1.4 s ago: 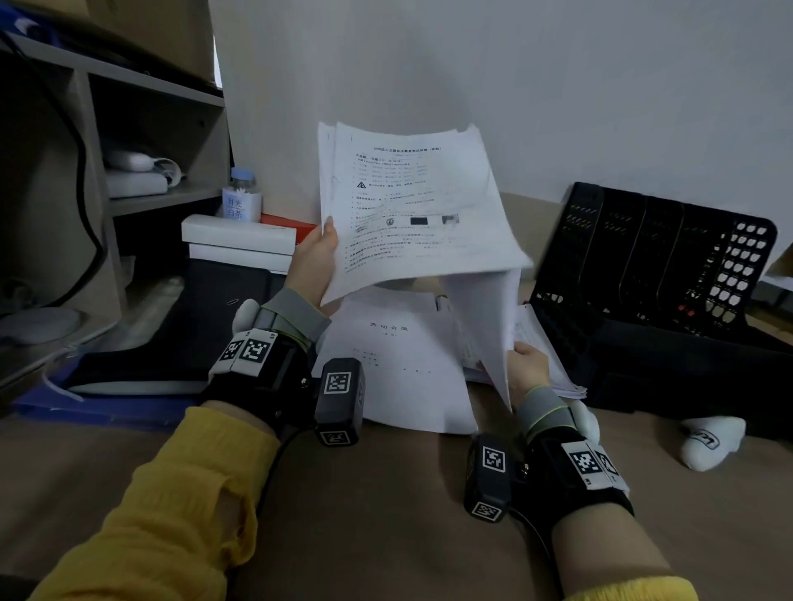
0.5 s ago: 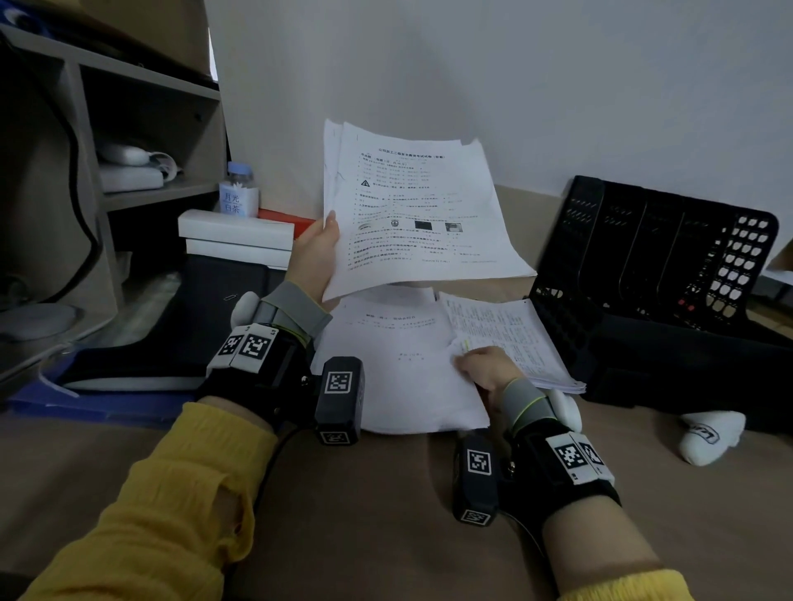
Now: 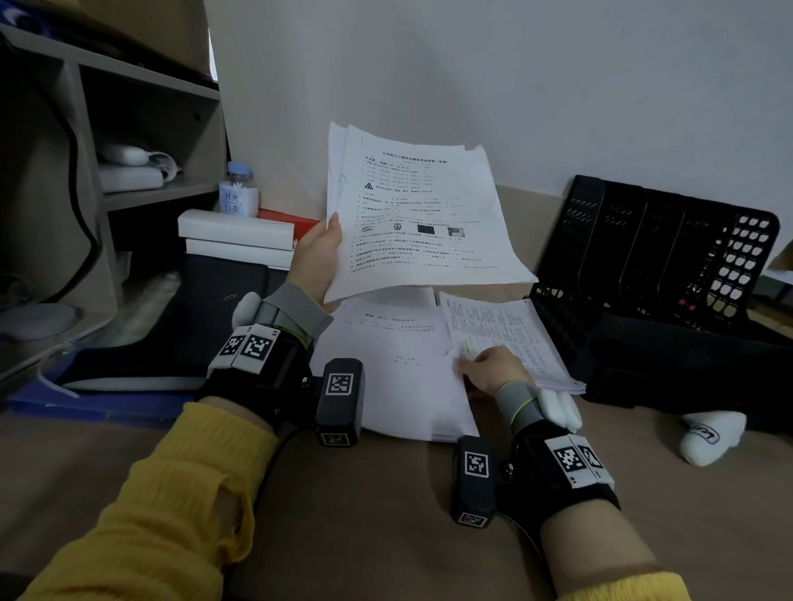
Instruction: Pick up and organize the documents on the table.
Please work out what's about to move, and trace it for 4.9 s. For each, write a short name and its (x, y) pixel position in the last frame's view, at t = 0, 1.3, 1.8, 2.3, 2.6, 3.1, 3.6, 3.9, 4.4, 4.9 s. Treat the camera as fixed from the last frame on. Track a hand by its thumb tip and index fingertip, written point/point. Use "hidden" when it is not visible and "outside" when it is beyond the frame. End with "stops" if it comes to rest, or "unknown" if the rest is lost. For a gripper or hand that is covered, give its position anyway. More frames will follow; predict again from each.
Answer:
printed test paper with small pictures: (421, 213) (418, 268) (429, 279) (501, 369) (499, 373) (508, 406) (508, 406) (508, 406) hidden hidden
document with bold bracketed headings: hidden hidden hidden (388, 206) (411, 216) (452, 259) (479, 310) (497, 370) (495, 376) (491, 376)
white contract papers with sparse text: (396, 362) (386, 377) stops
left hand: (338, 215)/(356, 214) (358, 235)/(371, 248) (371, 239)/(383, 246) (330, 201)/(349, 208) (352, 209)/(369, 216) (395, 243)/(411, 244) (433, 292)/(443, 299) (454, 343)/(452, 354) (454, 347)/(453, 355) (446, 339)/(437, 338)
right hand: (456, 358)/(472, 377) (470, 321)/(465, 324) (480, 333)/(481, 342) (567, 375)/(556, 375) (565, 362)/(566, 348) (564, 323)/(540, 333) (546, 339)/(547, 327) (563, 367)/(549, 356) (565, 390)/(568, 394) (550, 376)/(556, 378)

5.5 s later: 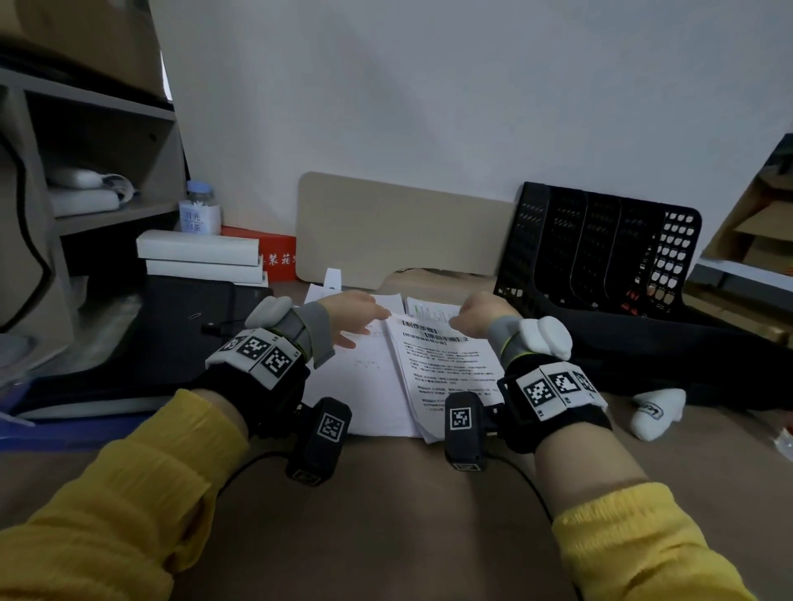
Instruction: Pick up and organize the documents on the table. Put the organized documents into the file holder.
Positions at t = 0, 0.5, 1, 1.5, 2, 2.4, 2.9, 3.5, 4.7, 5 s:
stack of printed table forms: (372, 300) (372, 300) (355, 298) (356, 296) (362, 270) (377, 222) (382, 226) (383, 254) (564, 161) (611, 167)
left hand: (387, 311)/(379, 305) (340, 283)/(323, 284) (314, 291)/(300, 296) (330, 300)/(316, 305) (341, 263)/(336, 264) (348, 196)/(349, 209) (351, 187)/(351, 197) (371, 263)/(359, 257) (602, 180)/(575, 175) (641, 193)/(621, 186)
right hand: (459, 323)/(463, 329) (401, 292)/(407, 293) (397, 312)/(397, 315) (392, 312)/(395, 311) (389, 295)/(397, 299) (409, 239)/(417, 240) (423, 217)/(426, 205) (406, 264)/(409, 252) (554, 225)/(565, 194) (603, 225)/(622, 194)

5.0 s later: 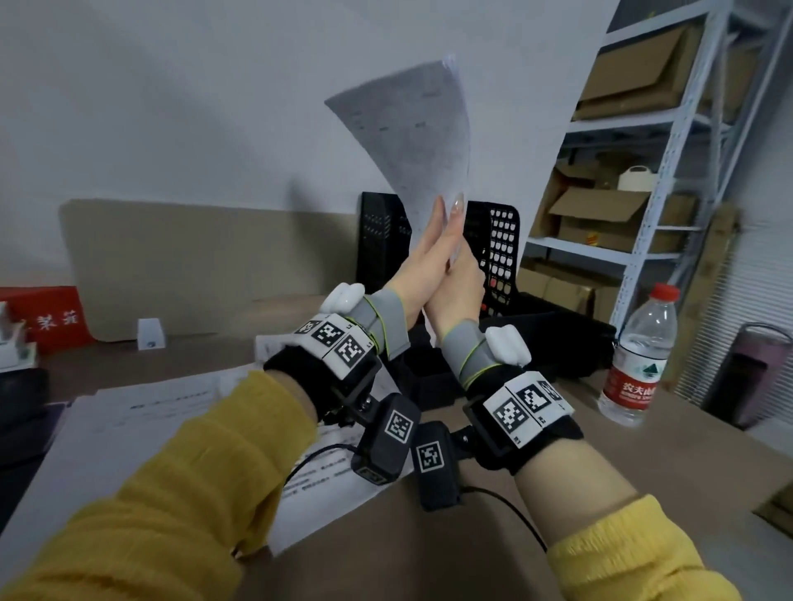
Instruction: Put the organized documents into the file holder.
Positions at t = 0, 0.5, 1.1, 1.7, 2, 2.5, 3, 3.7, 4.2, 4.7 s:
stack of printed table forms: (428, 180) (424, 196) (408, 244) (408, 276) stops
stack of highlighted notes: (275, 347) (275, 347) (275, 347) (275, 347) (275, 347) (300, 338) (306, 329) (290, 262) (265, 217) (247, 288)
left hand: (458, 208)/(443, 198) (454, 199)/(437, 192) (424, 216)/(415, 214) (310, 269)/(316, 270) (276, 324)/(272, 335) (265, 330)/(263, 343) (285, 344)/(273, 355) (253, 245)/(261, 251) (201, 180)/(221, 189) (184, 230)/(203, 237)
right hand: (432, 241)/(445, 206) (426, 241)/(421, 235) (404, 269)/(399, 268) (324, 287)/(309, 272) (329, 333)/(327, 320) (332, 357)/(331, 348) (331, 353)/(326, 346) (322, 344)/(320, 344) (322, 289)/(363, 280) (323, 296)/(322, 299)

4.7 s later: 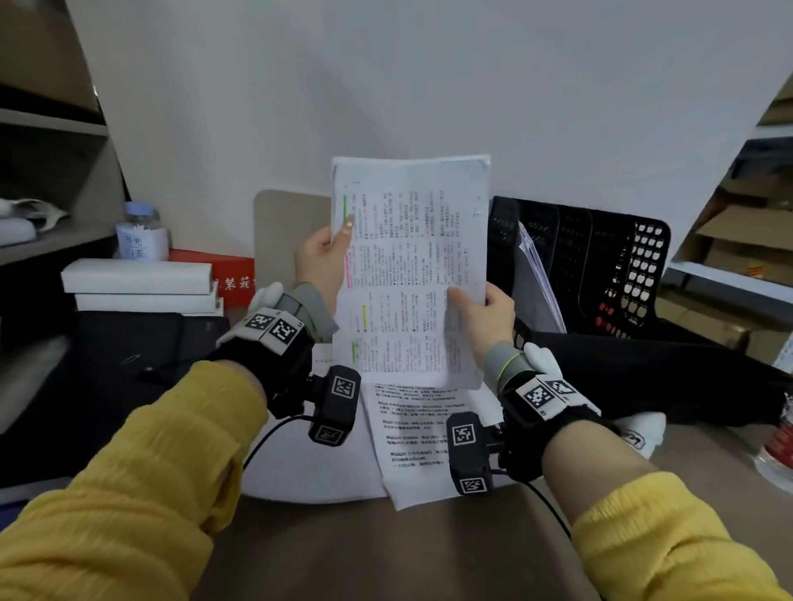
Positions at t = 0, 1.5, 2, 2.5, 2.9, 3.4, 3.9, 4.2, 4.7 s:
stack of highlighted notes: (409, 273) (647, 166) (733, 150) (707, 149) (697, 135) (646, 184) (597, 230) (592, 236) (582, 252)
left hand: (353, 219)/(363, 227) (681, 173)/(646, 144) outside/(723, 163) (792, 216)/(722, 171) (773, 167)/(749, 179) (683, 194)/(652, 198) (658, 219)/(611, 217) (668, 238)/(598, 222) (618, 266)/(571, 230)
right hand: (455, 291)/(454, 293) (633, 225)/(633, 238) (715, 220)/(698, 226) (744, 191)/(726, 184) (730, 203)/(755, 166) (663, 231)/(667, 210) (609, 277)/(612, 274) (595, 290)/(585, 288) (574, 279)/(565, 263)

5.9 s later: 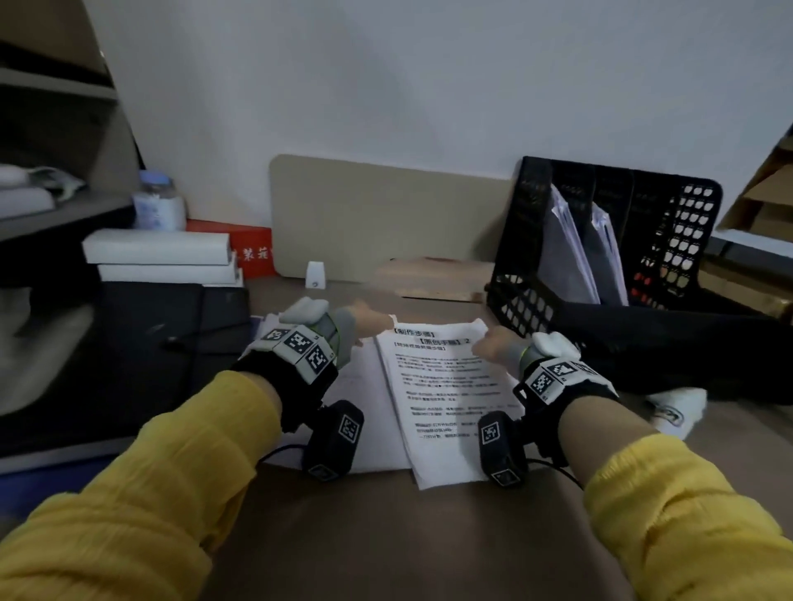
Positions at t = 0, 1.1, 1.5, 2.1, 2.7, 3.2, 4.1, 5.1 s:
document with bold bracketed headings: (449, 394) (435, 289) (436, 272) (457, 224) (643, 126) (744, 149) (719, 169) (655, 205)
left hand: (392, 320)/(368, 316) (403, 222)/(405, 225) (418, 225)/(398, 225) (425, 206)/(395, 232) (681, 150)/(623, 117) outside/(760, 154) (761, 170)/(741, 182) (674, 198)/(689, 234)
right hand: (467, 346)/(480, 342) (487, 265)/(492, 270) (475, 259)/(476, 245) (483, 273)/(485, 261) (646, 216)/(636, 202) (742, 247)/(724, 244) (728, 243)/(718, 219) (668, 252)/(657, 236)

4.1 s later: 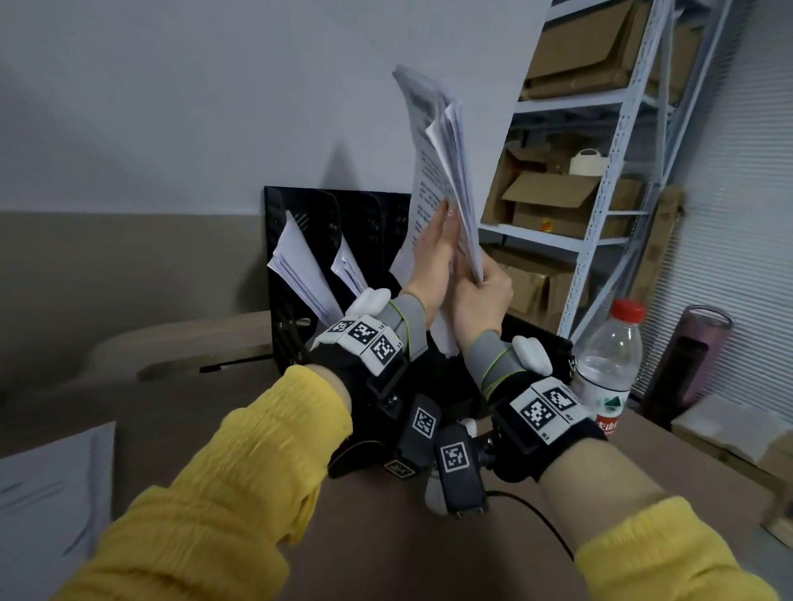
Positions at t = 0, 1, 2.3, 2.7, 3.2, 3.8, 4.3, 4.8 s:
document with bold bracketed headings: (440, 198) (404, 234) hidden (387, 325) stops
white contract papers with sparse text: (50, 508) (50, 508) (50, 508) (50, 508) (117, 507) (96, 396) (96, 305) (124, 341)
left hand: (462, 204)/(461, 211) (411, 230)/(438, 261) (342, 241)/(335, 228) (149, 386)/(152, 380) outside outside outside outside
right hand: (461, 273)/(449, 249) (424, 281)/(412, 266) (333, 271)/(321, 245) (132, 402)/(138, 385) (47, 522)/(79, 523) (86, 426)/(52, 421) (62, 370)/(29, 346) (89, 420)/(92, 398)

